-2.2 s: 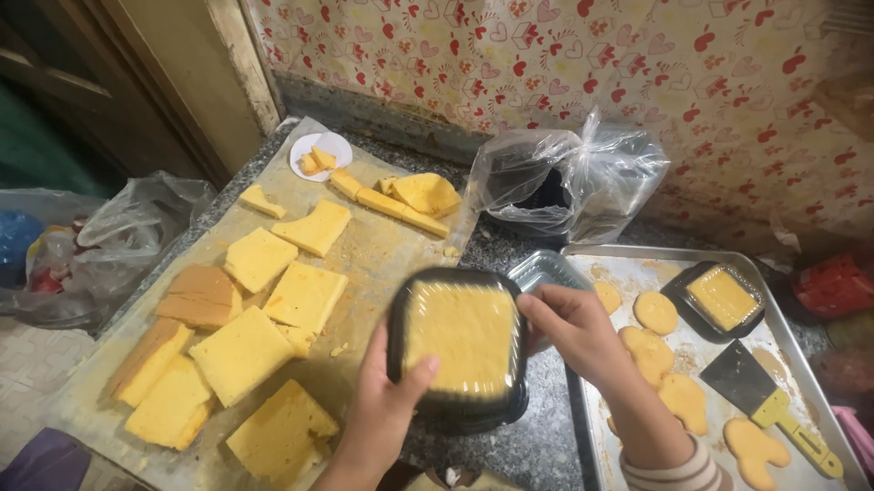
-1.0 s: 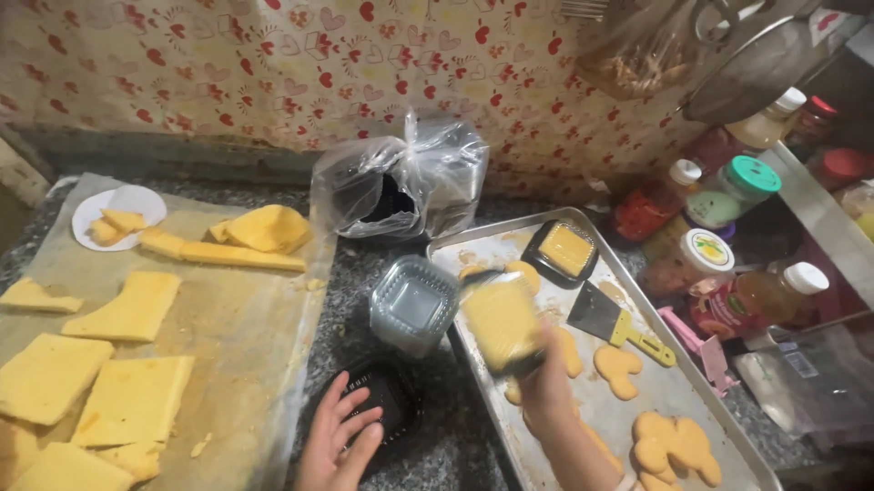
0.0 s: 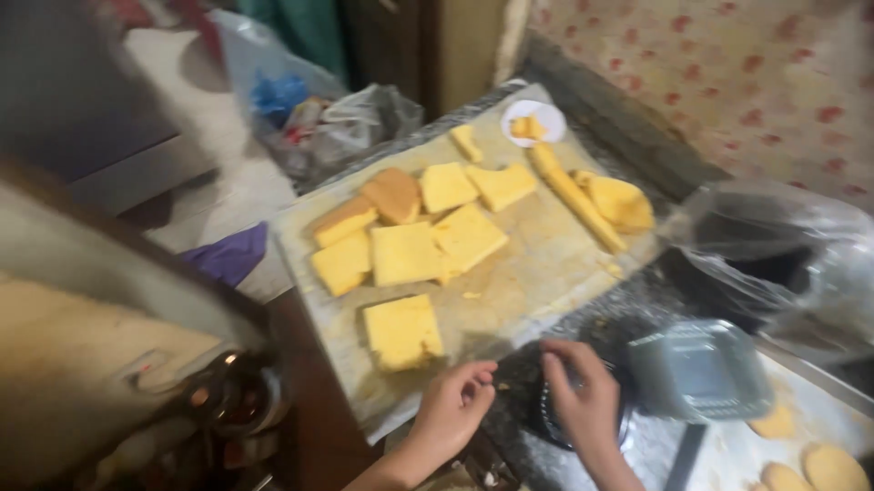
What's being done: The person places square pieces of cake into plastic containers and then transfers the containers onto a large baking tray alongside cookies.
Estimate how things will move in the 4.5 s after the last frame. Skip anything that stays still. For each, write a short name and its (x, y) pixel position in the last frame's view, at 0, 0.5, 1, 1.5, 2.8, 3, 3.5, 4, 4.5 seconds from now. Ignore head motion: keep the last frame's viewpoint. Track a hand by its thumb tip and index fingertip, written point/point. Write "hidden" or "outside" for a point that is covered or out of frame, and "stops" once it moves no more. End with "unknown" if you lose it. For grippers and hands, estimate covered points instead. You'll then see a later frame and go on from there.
square yellow cake slice: (403, 331) (385, 317) (506, 355) (583, 393) (583, 389) (583, 388) (591, 389) stops
black plastic container: (580, 402) (580, 402) (580, 402) (580, 402) (583, 395) (582, 395) (591, 395) (594, 389) (594, 388)
left hand: (488, 386)/(497, 370) (335, 313)/(342, 307) (429, 338)/(444, 339) (532, 392)/(537, 391) (519, 401)/(524, 397) (516, 401)/(523, 398) (519, 408)/(530, 407) (535, 415)/(556, 402) (552, 406)/(539, 421)
right hand: (549, 357)/(541, 349) (362, 335)/(409, 283) (483, 367)/(534, 307) (581, 429)/(574, 354) (536, 417)/(543, 403) (526, 419)/(542, 401) (545, 408)/(550, 413) (562, 396)/(564, 413) (563, 399)/(566, 416)

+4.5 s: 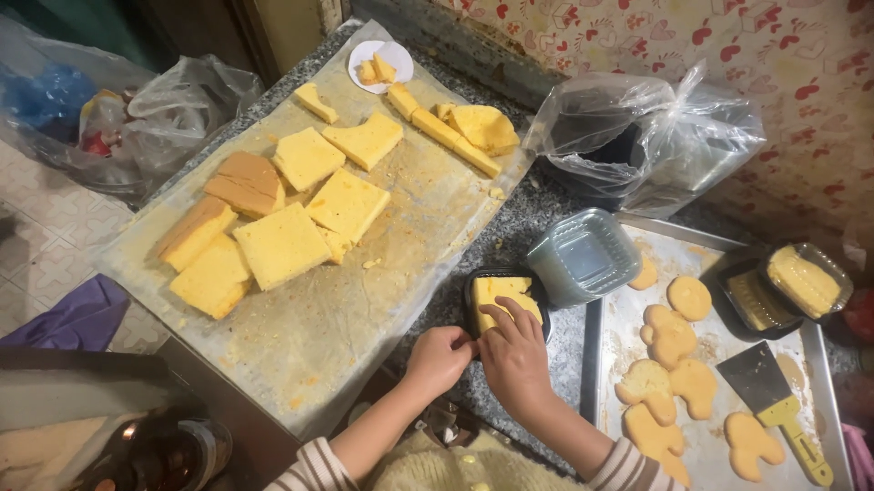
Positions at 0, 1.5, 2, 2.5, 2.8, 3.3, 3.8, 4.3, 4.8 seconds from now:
square yellow cake slice: (504, 307) (487, 319) (489, 310) (492, 319) (490, 319) (494, 320) (492, 315) (491, 315) (486, 309)
black plastic container: (507, 311) (483, 323) (485, 316) (487, 323) (485, 323) (490, 324) (489, 319) (491, 323) (486, 315)
clear plastic lid: (589, 254) (589, 254) (589, 254) (589, 254) (589, 254) (598, 252) (658, 224) (496, 319) (488, 314)
left hand: (474, 344)/(466, 362) (442, 297)/(459, 307) (441, 287)/(471, 293) (444, 291)/(474, 297) (442, 291)/(471, 297) (446, 293)/(475, 300) (446, 287)/(475, 295) (453, 271)/(485, 291) (456, 265)/(481, 278)
right hand: (481, 334)/(487, 347) (564, 275)/(567, 269) (561, 275)/(569, 277) (565, 268)/(568, 275) (566, 267)/(576, 285) (581, 257)/(594, 275) (707, 218)/(688, 226) (513, 264)/(527, 290) (467, 362)/(469, 277)

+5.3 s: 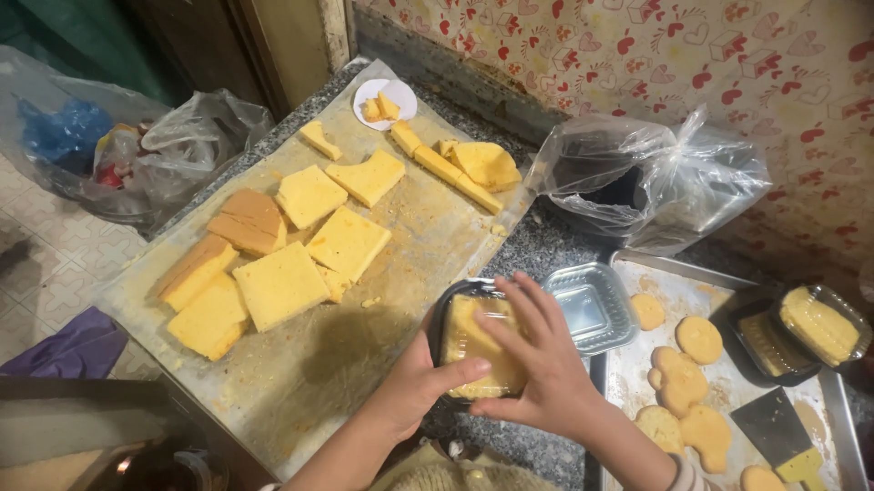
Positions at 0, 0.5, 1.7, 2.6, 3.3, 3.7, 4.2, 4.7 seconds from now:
square yellow cake slice: (485, 345) (467, 318) (724, 376) (684, 315) stops
black plastic container: (485, 349) (466, 321) (718, 380) (681, 320) stops
clear plastic lid: (486, 341) (468, 314) (728, 374) (685, 314) stops
black plastic container: (565, 357) (565, 357) (565, 357) (565, 357) (472, 376) (467, 371) (457, 383) (464, 362)
left hand: (489, 360)/(478, 300) (454, 331)/(427, 277) (486, 395)/(477, 356) (457, 396)/(453, 370) (448, 398)/(459, 384) (461, 410)/(452, 389) (452, 393)/(457, 391) (458, 385)/(460, 401)
right hand: (469, 414)/(472, 316) (525, 353)/(529, 349) (741, 396)/(728, 401) (477, 388)/(481, 362) (460, 414)/(473, 384) (475, 395)/(481, 396) (478, 393)/(479, 401) (484, 381)/(488, 378)

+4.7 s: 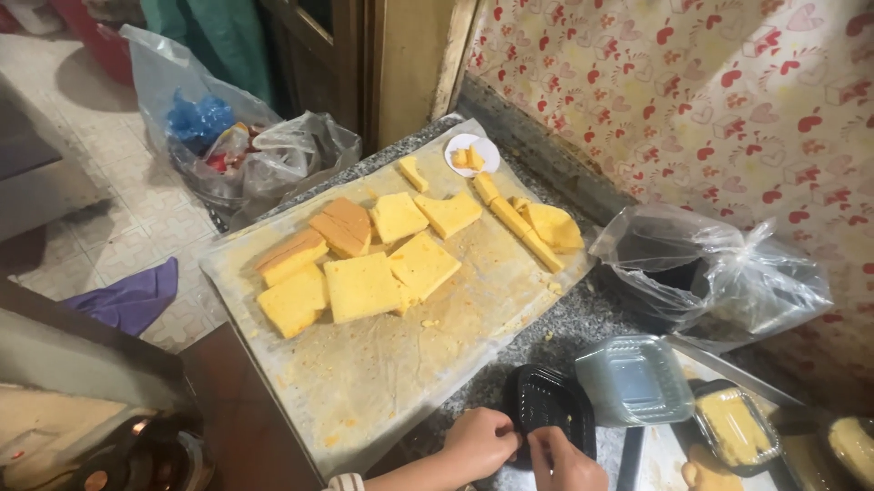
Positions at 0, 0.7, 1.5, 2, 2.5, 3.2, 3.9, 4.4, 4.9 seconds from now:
square yellow cake slice: (362, 286) (362, 286) (358, 283) (393, 333) (362, 387) (463, 485) (493, 435) (516, 424) (520, 429)
black plastic container: (552, 412) (422, 362) (259, 403) (326, 379) (357, 393) (463, 488) (489, 439) (511, 427) (511, 431)
left hand: (513, 438)/(512, 454) (424, 385)/(421, 379) (214, 419)/(232, 410) (273, 372)/(301, 369) (289, 364)/(335, 368) (453, 433)/(451, 442) (485, 397)/(470, 404) (514, 412)/(519, 378) (571, 409)/(612, 384)
right hand: (532, 441)/(536, 440) (422, 447)/(429, 443) (332, 317)/(311, 253) (352, 371)/(357, 305) (326, 434)/(329, 353) (588, 460)/(599, 469) (555, 357)/(566, 373) (615, 384)/(616, 389) (630, 387)/(628, 403)

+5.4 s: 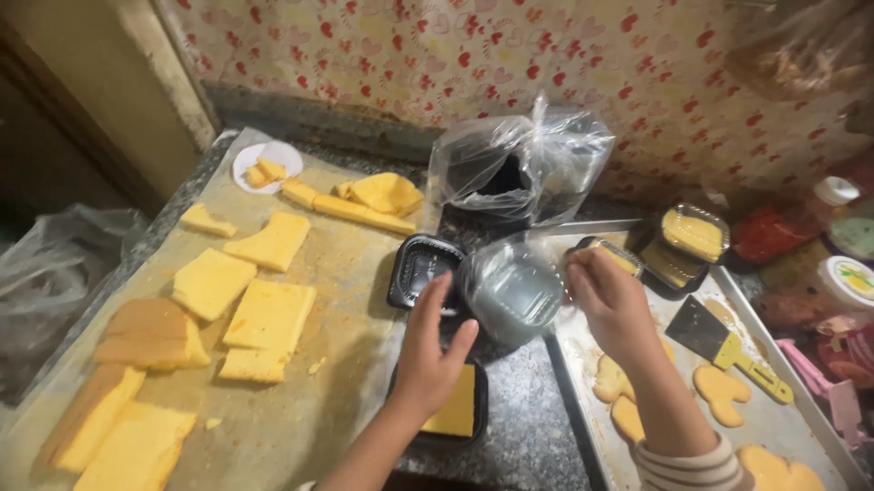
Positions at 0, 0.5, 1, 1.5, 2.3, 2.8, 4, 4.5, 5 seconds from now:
square yellow cake slice: (449, 401) (449, 401) (421, 396) (421, 399) (431, 392) (464, 419) (757, 400) stops
black plastic container: (448, 404) (448, 404) (425, 400) (425, 401) (432, 393) (460, 423) (754, 406) stops
clear plastic lid: (516, 282) (418, 431) (422, 393) (422, 395) (432, 388) (464, 416) (758, 398) stops
left hand: (472, 321)/(449, 275) (406, 432)/(417, 417) (387, 423)/(392, 390) (390, 427)/(393, 383) (411, 403)/(390, 388) (440, 434)/(409, 401) (452, 459)/(448, 429) (410, 432)/(411, 407) (393, 318)/(399, 297)
right hand: (574, 270)/(565, 280) outside/(412, 404) (415, 436)/(410, 371) (410, 437)/(410, 375) (482, 422)/(477, 407) (498, 421)/(498, 401) (590, 332)/(591, 321) (385, 310)/(398, 300) (404, 295)/(406, 295)

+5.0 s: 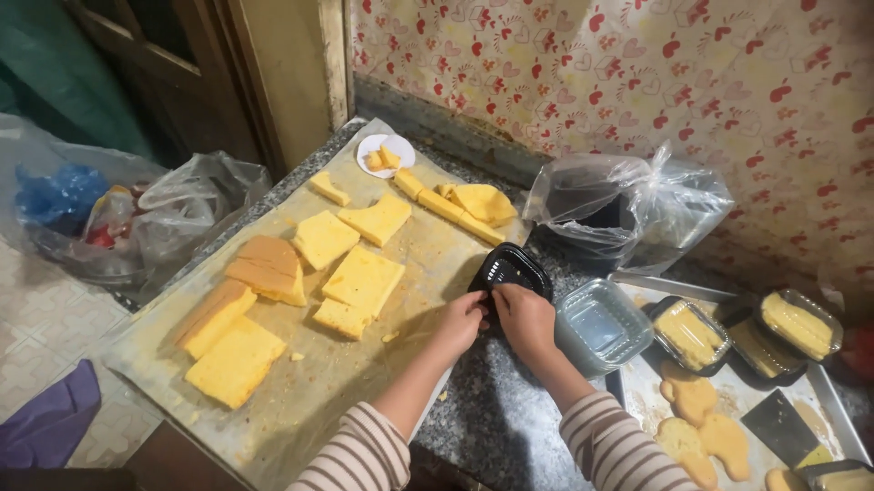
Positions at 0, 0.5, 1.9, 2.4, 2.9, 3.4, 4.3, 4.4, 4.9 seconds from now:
black plastic container: (512, 276) (514, 386) (521, 430) (521, 430) (525, 433) (517, 415) (518, 408) (519, 407) (527, 410)
square yellow cake slice: (363, 280) (363, 280) (397, 312) (473, 374) (525, 429) (515, 409) (520, 404) (523, 405) (531, 409)
left hand: (476, 311)/(485, 295) (436, 346)/(442, 334) (385, 436)/(396, 426) (446, 411)/(440, 385) (480, 457)/(470, 458) (488, 415)/(480, 411) (499, 393)/(505, 359) (502, 395)/(509, 360) (524, 367)/(536, 335)
right hand: (494, 292)/(495, 293) (521, 418)/(511, 413) (402, 320)/(386, 296) (480, 348)/(474, 341) (511, 392)/(515, 388) (493, 447)/(508, 380) (517, 439)/(528, 389) (521, 433)/(529, 390) (581, 336)/(581, 339)

